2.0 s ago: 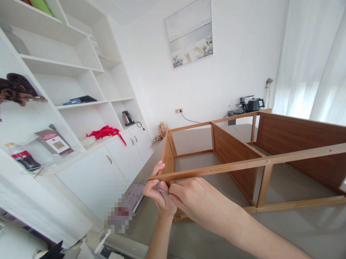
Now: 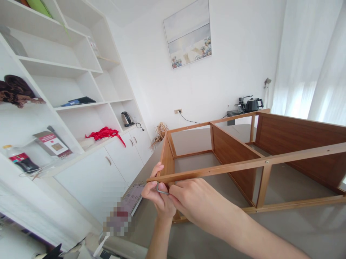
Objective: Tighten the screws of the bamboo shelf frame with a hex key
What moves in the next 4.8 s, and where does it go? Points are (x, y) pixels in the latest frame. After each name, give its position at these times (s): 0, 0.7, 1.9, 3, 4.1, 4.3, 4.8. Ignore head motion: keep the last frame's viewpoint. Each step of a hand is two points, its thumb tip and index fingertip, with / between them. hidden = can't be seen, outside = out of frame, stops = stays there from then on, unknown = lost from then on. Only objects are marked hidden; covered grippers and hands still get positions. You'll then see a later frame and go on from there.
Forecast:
right hand: (176, 196)/(178, 204) (177, 193)/(180, 200) (176, 189)/(181, 199) (172, 193)/(177, 204) (176, 194)/(183, 208) (177, 196)/(186, 209) (178, 195)/(185, 211)

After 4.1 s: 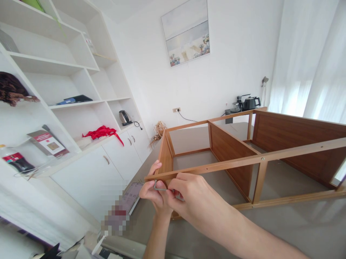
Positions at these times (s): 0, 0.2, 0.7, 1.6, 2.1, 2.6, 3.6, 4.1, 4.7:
right hand: (174, 192)/(181, 206) (175, 194)/(184, 206) (176, 193)/(183, 208) (169, 192)/(169, 199) (171, 192)/(171, 201) (171, 197)/(174, 204) (169, 189)/(173, 198) (168, 189)/(172, 199) (166, 187)/(167, 197)

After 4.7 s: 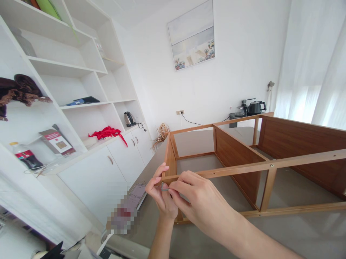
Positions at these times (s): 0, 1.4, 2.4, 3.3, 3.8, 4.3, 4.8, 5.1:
right hand: (173, 190)/(175, 200) (173, 190)/(178, 202) (173, 188)/(176, 198) (176, 192)/(182, 201) (176, 195)/(173, 198) (183, 202)/(179, 207) (181, 197)/(180, 199) (181, 193)/(182, 199)

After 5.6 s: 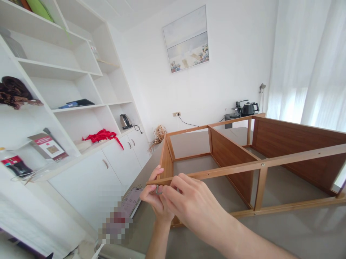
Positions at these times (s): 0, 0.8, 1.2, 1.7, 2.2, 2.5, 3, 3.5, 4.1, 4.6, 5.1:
right hand: (165, 194)/(173, 202) (169, 191)/(173, 205) (178, 200)/(175, 206) (177, 200)/(176, 209) (175, 200)/(172, 204) (176, 195)/(173, 201) (173, 195)/(172, 200) (172, 195)/(169, 199) (170, 193)/(171, 200) (178, 200)/(174, 208) (177, 197)/(172, 202)

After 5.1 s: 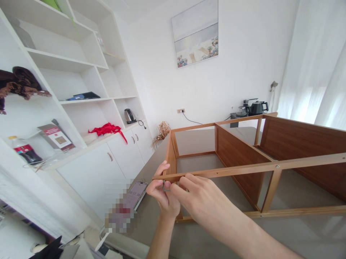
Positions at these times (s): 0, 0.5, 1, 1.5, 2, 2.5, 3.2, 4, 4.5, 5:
right hand: (183, 195)/(179, 199) (182, 191)/(179, 197) (182, 192)/(179, 197) (182, 193)/(179, 198) (183, 189)/(181, 195) (183, 195)/(181, 204) (183, 196)/(177, 198) (184, 191)/(183, 199) (185, 192)/(184, 201) (185, 192)/(186, 201)

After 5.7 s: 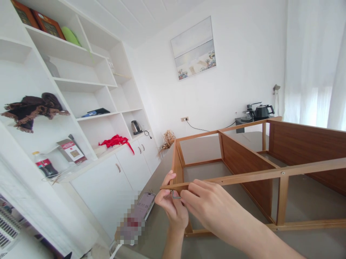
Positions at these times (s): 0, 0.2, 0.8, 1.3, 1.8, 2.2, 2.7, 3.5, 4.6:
right hand: (190, 202)/(193, 210) (190, 202)/(193, 210) (189, 202)/(193, 209) (189, 202)/(194, 209) (190, 203)/(194, 209) (191, 201)/(193, 210) (189, 199)/(189, 209) (187, 196)/(185, 203) (188, 205)/(191, 217)

